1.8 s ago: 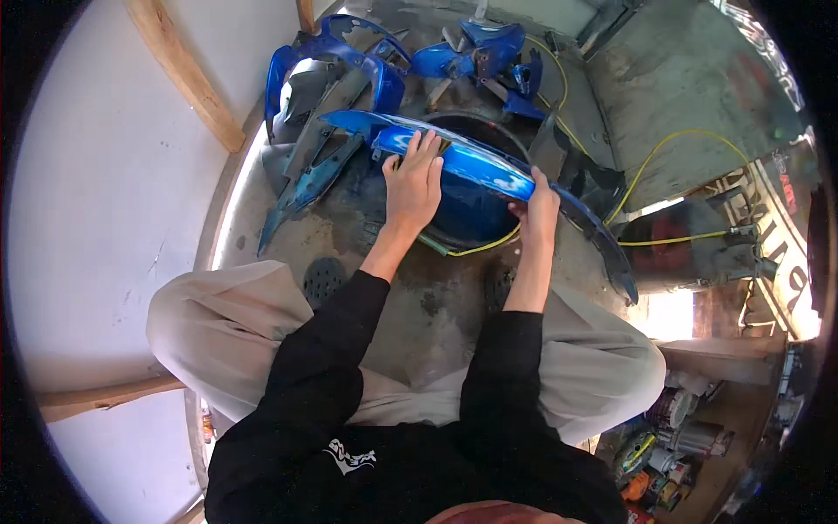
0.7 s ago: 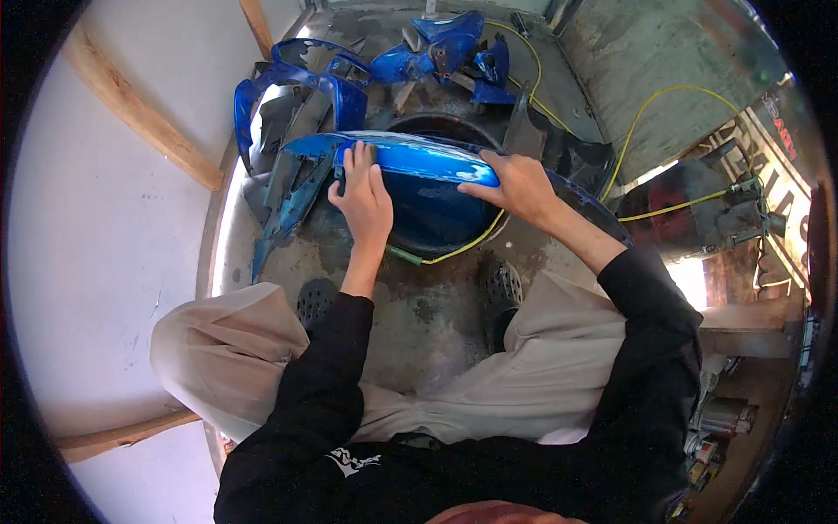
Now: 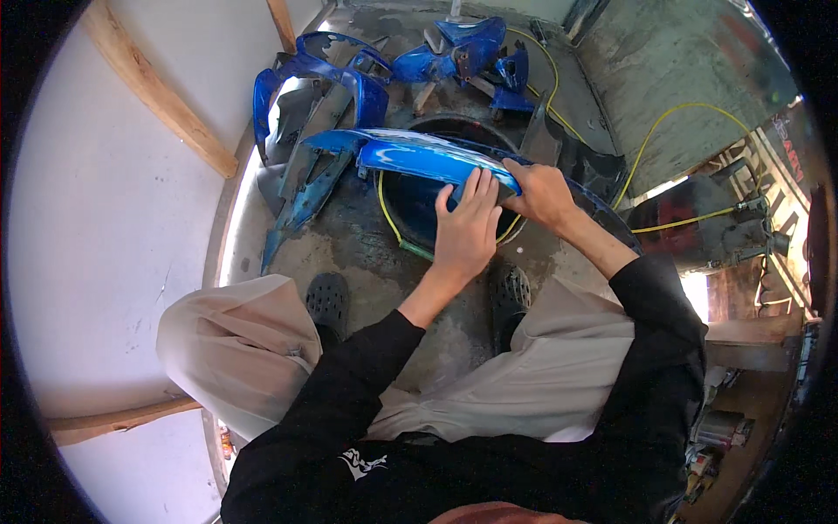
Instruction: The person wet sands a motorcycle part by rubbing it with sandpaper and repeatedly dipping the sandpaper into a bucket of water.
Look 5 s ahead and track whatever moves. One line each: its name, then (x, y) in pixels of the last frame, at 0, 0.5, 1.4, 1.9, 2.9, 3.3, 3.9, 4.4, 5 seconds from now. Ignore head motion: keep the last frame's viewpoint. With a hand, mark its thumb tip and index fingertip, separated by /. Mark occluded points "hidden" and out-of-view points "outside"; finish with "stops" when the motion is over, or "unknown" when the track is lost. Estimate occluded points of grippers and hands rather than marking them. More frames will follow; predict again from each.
dark piece of sandpaper: (469, 191) (468, 193) (361, 158) (369, 156) (371, 159) (417, 167) (374, 163) (356, 158) hidden
left hand: (482, 199)/(481, 174) (476, 197)/(478, 170) (382, 166)/(372, 146) (387, 167)/(380, 145) (390, 170)/(384, 150) (422, 180)/(418, 153) (395, 173)/(388, 151) (376, 168)/(371, 153) (438, 186)/(431, 160)

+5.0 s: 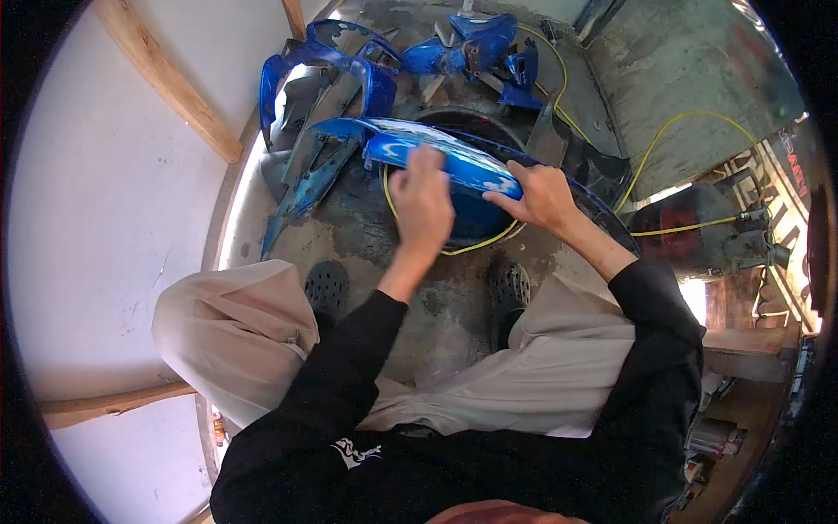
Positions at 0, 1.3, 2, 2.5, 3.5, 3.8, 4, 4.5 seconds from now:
long blue motorcycle side panel with white streaks: (454, 159) (443, 156) (446, 149) (450, 148) (461, 118) (469, 121) stops
dark piece of sandpaper: hidden (367, 147) (480, 178) (454, 164) (451, 127) (450, 116) (415, 94) (437, 120)
left hand: (438, 176)/(432, 150) (390, 163)/(384, 143) (470, 190)/(470, 162) (448, 176)/(445, 150) (403, 74)/(402, 72) (439, 124)/(449, 102) (420, 114)/(429, 93) (430, 133)/(438, 109)
right hand: (483, 192)/(509, 172) (483, 192)/(509, 172) (488, 191)/(517, 174) (482, 189)/(510, 167) (486, 151)/(519, 148) (490, 155)/(513, 134) (489, 157)/(510, 126) (481, 160)/(500, 127)

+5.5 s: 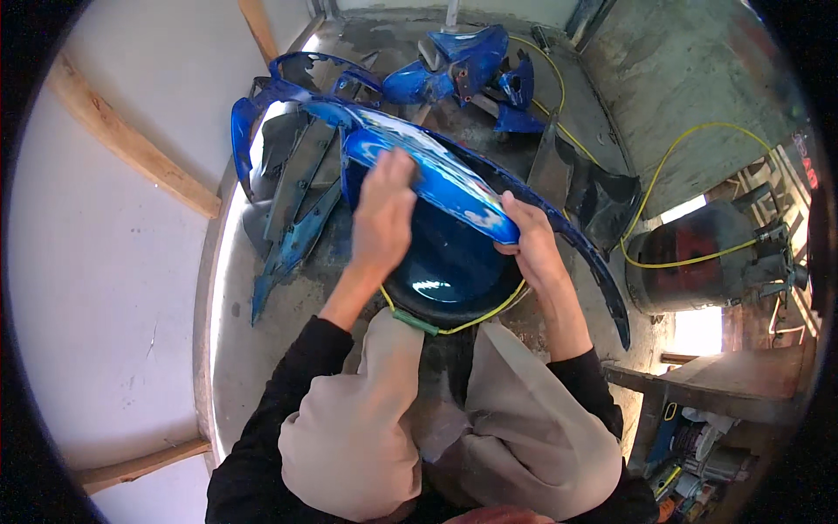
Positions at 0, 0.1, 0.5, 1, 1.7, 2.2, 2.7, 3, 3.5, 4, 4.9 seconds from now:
dark piece of sandpaper: (410, 172) (473, 243) (469, 222) (400, 161) (386, 151) (462, 206) (362, 148) (368, 150) (465, 221) (388, 162) (403, 156)
left hand: (417, 199)/(425, 165) (442, 237)/(458, 202) (449, 223)/(460, 189) (407, 184)/(409, 150) (408, 180)/(412, 149) (433, 213)/(443, 182) (392, 174)/(392, 148) (390, 180)/(392, 153) (436, 218)/(440, 190) (404, 189)/(403, 155) (401, 176)/(406, 149)
right hand: (505, 189)/(488, 210) (503, 186)/(489, 212) (511, 191)/(496, 210) (505, 193)/(481, 203) (503, 190)/(480, 198) (501, 191)/(480, 197) (499, 189)/(478, 199) (495, 191)/(476, 199) (496, 193)/(477, 200) (487, 205)/(470, 207) (508, 188)/(485, 187)

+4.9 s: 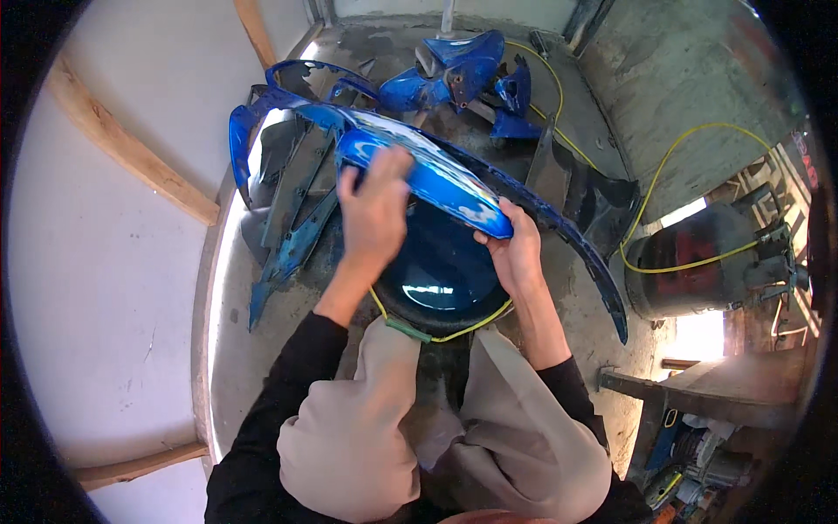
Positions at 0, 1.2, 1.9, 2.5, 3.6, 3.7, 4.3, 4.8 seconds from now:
dark piece of sandpaper: (401, 164) (414, 167) (350, 148) (431, 180) (443, 196) (355, 149) (485, 226) (499, 232)
left hand: (399, 184)/(403, 156) (416, 195)/(421, 166) (372, 173)/(372, 146) (429, 210)/(433, 182) (440, 228)/(454, 198) (381, 176)/(379, 147) (460, 237)/(472, 210) (471, 240)/(488, 213)

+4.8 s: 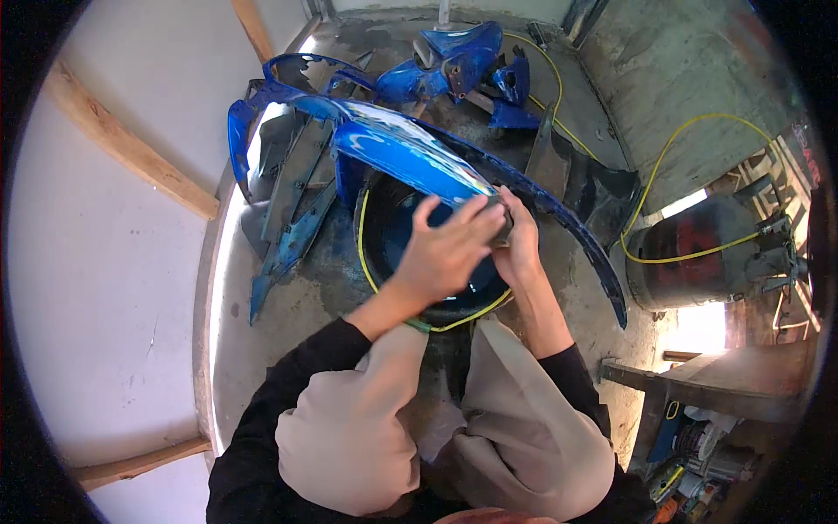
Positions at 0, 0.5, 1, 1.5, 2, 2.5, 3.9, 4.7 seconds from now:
long blue motorcycle side panel with white streaks: (436, 161) (445, 158) (433, 163) (430, 165) (440, 160) (442, 132) (453, 133) (440, 144)
dark piece of sandpaper: (498, 220) (449, 181) (382, 152) (351, 135) (360, 165) (430, 221) (441, 208) (421, 230)
left hand: (469, 229)/(486, 201) (432, 204)/(442, 172) (386, 176)/(386, 147) (373, 154)/(375, 132) (348, 162)/(362, 171) (436, 217)/(435, 215) (433, 207)/(443, 192) (411, 230)/(424, 227)
right hand: (509, 184)/(483, 180) (522, 178)/(478, 180) (507, 180)/(477, 181) (510, 177)/(479, 180) (488, 182)/(475, 180) (509, 145)/(490, 151) (515, 144)/(496, 150) (502, 157)/(481, 160)

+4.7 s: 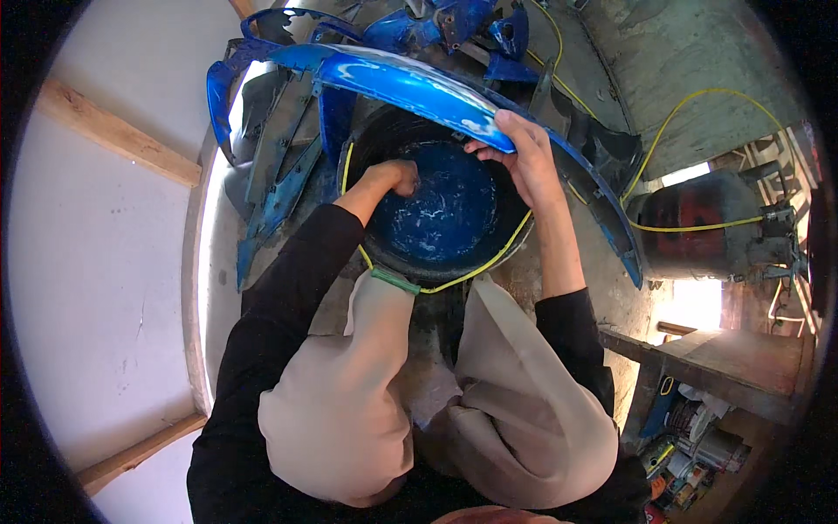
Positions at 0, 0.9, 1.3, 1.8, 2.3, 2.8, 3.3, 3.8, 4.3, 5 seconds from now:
long blue motorcycle side panel with white streaks: (432, 93) (430, 94) (442, 120) (431, 98) (412, 96) (420, 104) (424, 99) (424, 95) (434, 92) (428, 106)
dark piece of sandpaper: (411, 186) (454, 94) (473, 96) (420, 213) (389, 182) (354, 148) (316, 112) hidden hidden hidden
left hand: (401, 185)/(415, 183) (442, 92)/(467, 88) (454, 76)/(474, 67) (412, 205)/(424, 200) (460, 188)/(473, 144) (401, 132)/(387, 87) (321, 107)/(324, 111) (451, 183)/(436, 199) (443, 178)/(428, 197) (524, 70)/(504, 102)
right hand: (500, 109)/(477, 112) (500, 104)/(477, 113) (487, 121)/(473, 124) (488, 117)/(472, 120) (497, 121)/(477, 120) (497, 127)/(476, 128) (497, 116)/(474, 121) (501, 110)/(476, 117) (503, 107)/(476, 114) (491, 116)/(473, 119)

